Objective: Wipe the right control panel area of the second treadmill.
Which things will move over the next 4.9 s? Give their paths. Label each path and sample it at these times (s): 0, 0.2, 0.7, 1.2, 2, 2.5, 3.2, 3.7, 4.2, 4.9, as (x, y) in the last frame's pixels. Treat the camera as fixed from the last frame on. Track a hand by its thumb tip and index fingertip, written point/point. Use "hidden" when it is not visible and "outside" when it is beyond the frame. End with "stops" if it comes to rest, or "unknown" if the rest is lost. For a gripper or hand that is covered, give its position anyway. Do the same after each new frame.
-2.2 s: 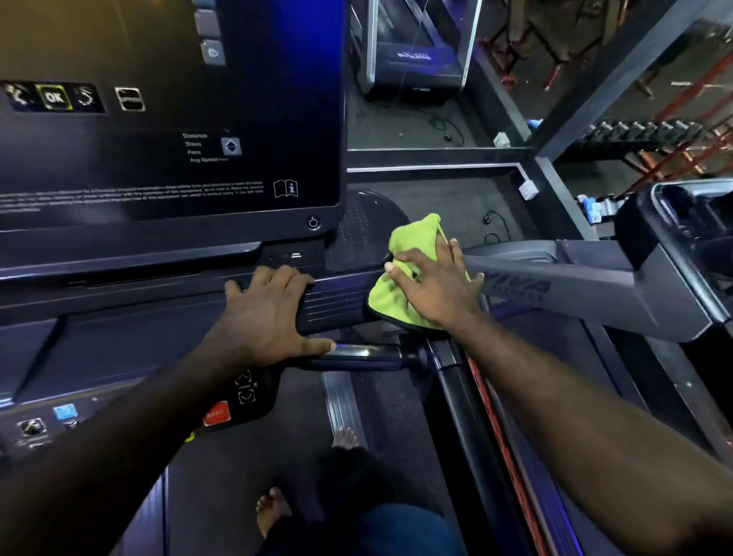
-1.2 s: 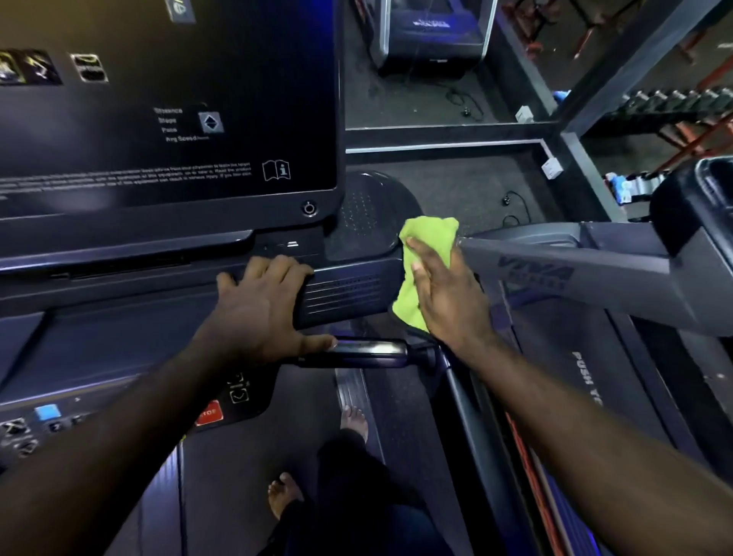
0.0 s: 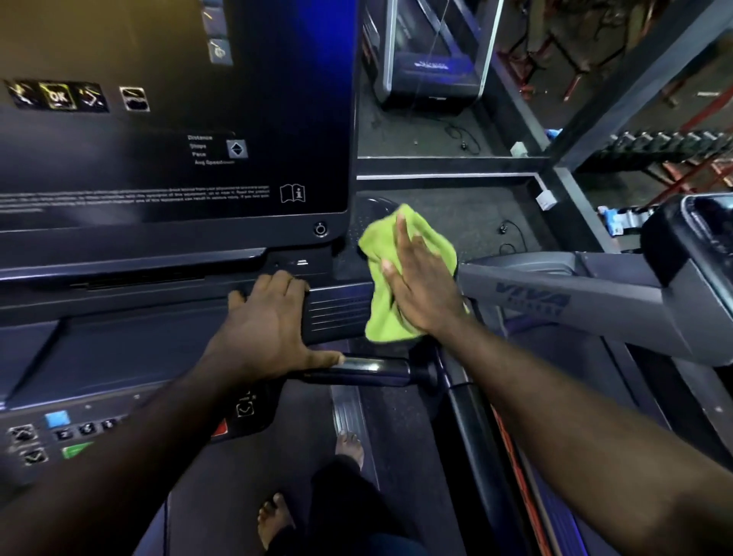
lime green and grey microfiber cloth: (403, 271) (382, 236) (381, 237) (385, 219) (401, 220) (411, 228) (415, 259) (377, 269) (398, 266) (390, 250)
left hand: (347, 356)/(309, 290) (346, 353)/(309, 288) (344, 355)/(310, 292) (344, 354)/(310, 288) (342, 354)/(310, 289) (342, 355)/(310, 291) (342, 357)/(295, 317) stops
right hand: (382, 261)/(395, 216) (350, 219)/(354, 193) (349, 222)/(354, 201) (362, 204)/(371, 184) (392, 220)/(378, 192) (400, 227)/(390, 192) (382, 275)/(409, 224) (323, 285)/(357, 237) (335, 283)/(376, 227) (338, 268)/(358, 218)

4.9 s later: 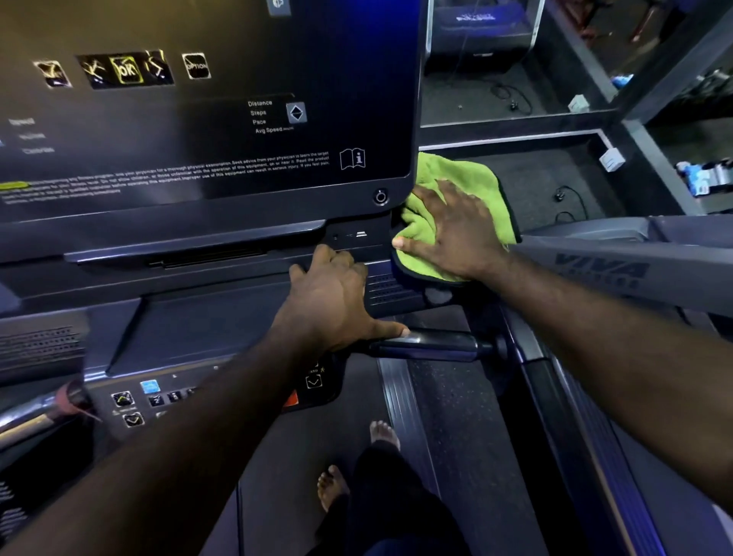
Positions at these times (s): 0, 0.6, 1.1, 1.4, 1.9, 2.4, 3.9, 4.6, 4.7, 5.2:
lime green and grey microfiber cloth: (454, 218) (457, 167) (444, 173) (441, 194) (450, 208) (490, 218) (473, 198) (523, 331) (535, 363) (483, 349)
left hand: (409, 330)/(358, 295) (407, 331)/(357, 301) (406, 328)/(358, 304) (409, 330)/(359, 305) (412, 331)/(359, 304) (411, 332)/(358, 307) (408, 328)/(361, 300) (408, 341)/(364, 328) (397, 355)/(365, 330) (368, 370)/(367, 327)
right hand: (398, 240)/(417, 185) (399, 159)/(396, 149) (412, 158)/(420, 139) (397, 216)/(404, 182) (391, 257)/(408, 192) (467, 241)/(474, 184) (460, 169)/(473, 177) (489, 351)/(552, 312) (493, 386)/(552, 331) (440, 393)/(459, 318)

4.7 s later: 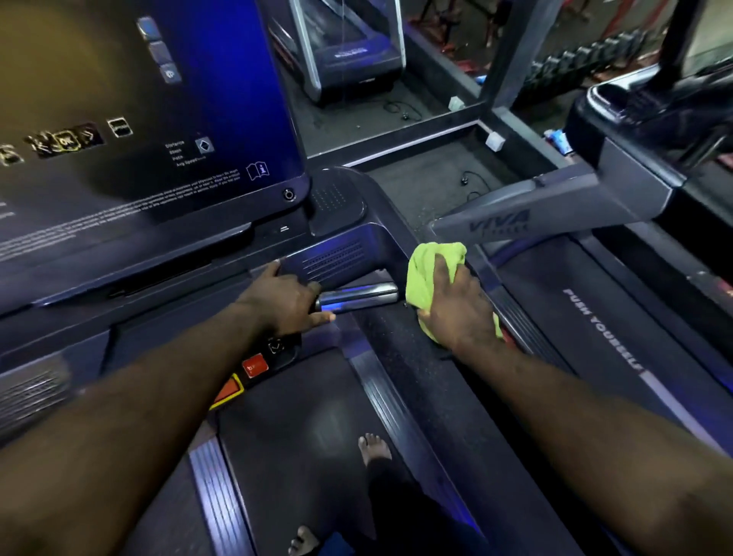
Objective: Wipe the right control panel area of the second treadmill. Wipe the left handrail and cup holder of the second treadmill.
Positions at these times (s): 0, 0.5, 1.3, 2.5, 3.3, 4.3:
lime green and grey microfiber cloth: (441, 287) (400, 286) (340, 298) (13, 537) outside outside
left hand: (336, 308)/(310, 302) (319, 330)/(310, 300) (333, 302)/(279, 260) outside outside outside
right hand: (419, 315)/(445, 260) (380, 330)/(376, 270) (313, 316)/(304, 278) outside outside unknown

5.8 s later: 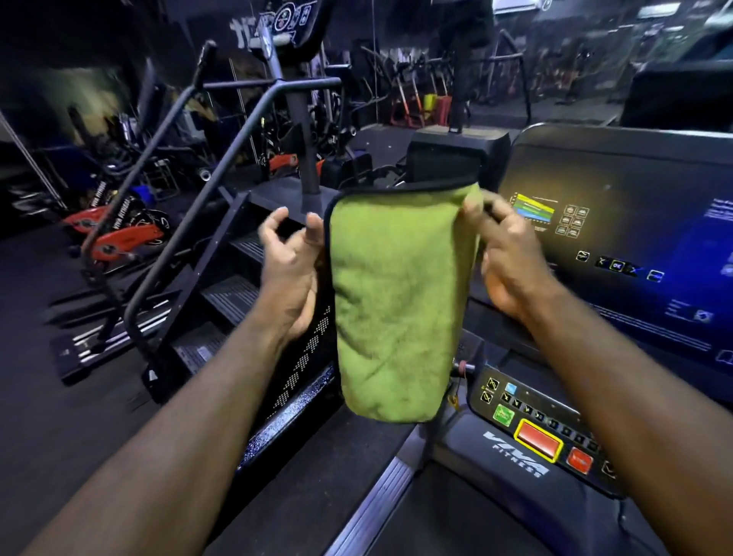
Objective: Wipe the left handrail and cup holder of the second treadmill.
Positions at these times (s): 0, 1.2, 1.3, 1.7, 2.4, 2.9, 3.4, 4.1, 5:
lime green and grey microfiber cloth: (400, 298) (429, 378) (429, 373) (416, 369) (389, 408) (421, 423) (556, 352) (532, 354) (473, 340)
left hand: (335, 225)/(321, 234) (377, 348)/(371, 338) (373, 339)/(380, 337) (412, 362)/(390, 357) (367, 347)/(377, 344) (419, 370)/(416, 373) (556, 342)/(549, 345) (488, 366)/(474, 369) (421, 385)/(424, 382)
right hand: (454, 211)/(446, 208) (481, 361)/(485, 348) (481, 356)/(473, 345) (427, 381)/(443, 383) (390, 463)/(410, 441) (395, 463)/(443, 378) (560, 373)/(570, 333) (520, 359)/(516, 340) (470, 360)/(449, 332)

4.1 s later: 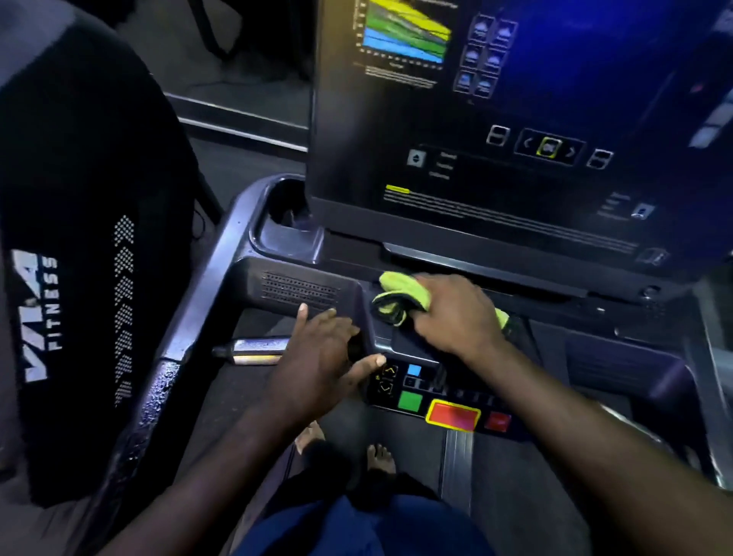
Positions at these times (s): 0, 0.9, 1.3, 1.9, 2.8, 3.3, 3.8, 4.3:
lime green and grey microfiber cloth: (429, 304) (349, 332) (315, 346) (245, 335) (261, 329) (260, 329) (256, 328) (258, 370)
left hand: (378, 358)/(356, 340) (288, 419)/(291, 416) (267, 404)/(253, 399) (217, 430)/(215, 424) (207, 422)/(207, 417) (207, 426)/(208, 419) (208, 432)/(209, 425) (202, 402)/(200, 376)
right hand: (416, 316)/(404, 283) (353, 369)/(308, 332) (309, 379)/(265, 355) (212, 366)/(239, 321) (219, 372)/(234, 326) (217, 366)/(230, 330) (231, 367)/(239, 322) (291, 394)/(243, 360)

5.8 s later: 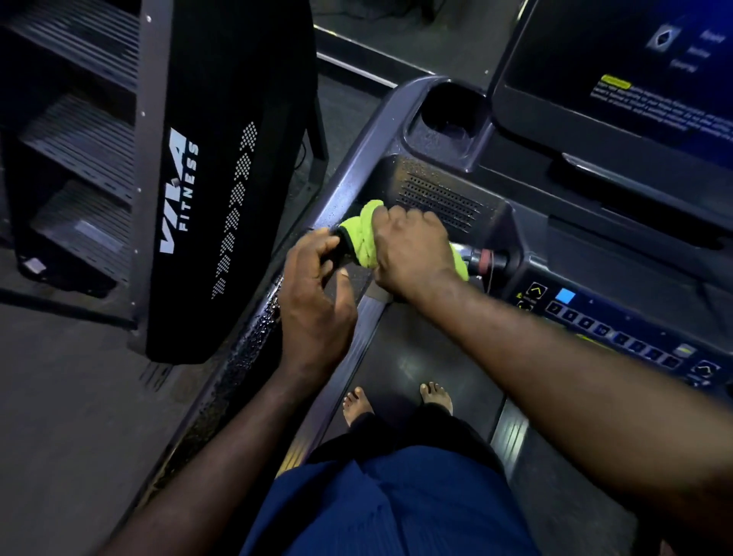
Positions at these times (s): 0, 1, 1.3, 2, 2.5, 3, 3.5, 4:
lime green and grey microfiber cloth: (389, 241) (452, 263) (441, 264) (420, 268) (422, 253) (393, 304) (319, 241) (278, 300)
left hand: (339, 276)/(335, 240) (392, 257)/(390, 244) (394, 266)/(394, 240) (360, 242)/(362, 236) (345, 254)/(345, 253) (323, 289)/(323, 289) (252, 398)/(254, 398) (192, 507)/(185, 505)
right hand: (388, 273)/(396, 234) (427, 272)/(450, 250) (433, 270)/(452, 249) (410, 253)/(410, 244) (413, 232)/(404, 233) (365, 297)/(369, 288) (300, 329)/(277, 246) (250, 332)/(242, 312)

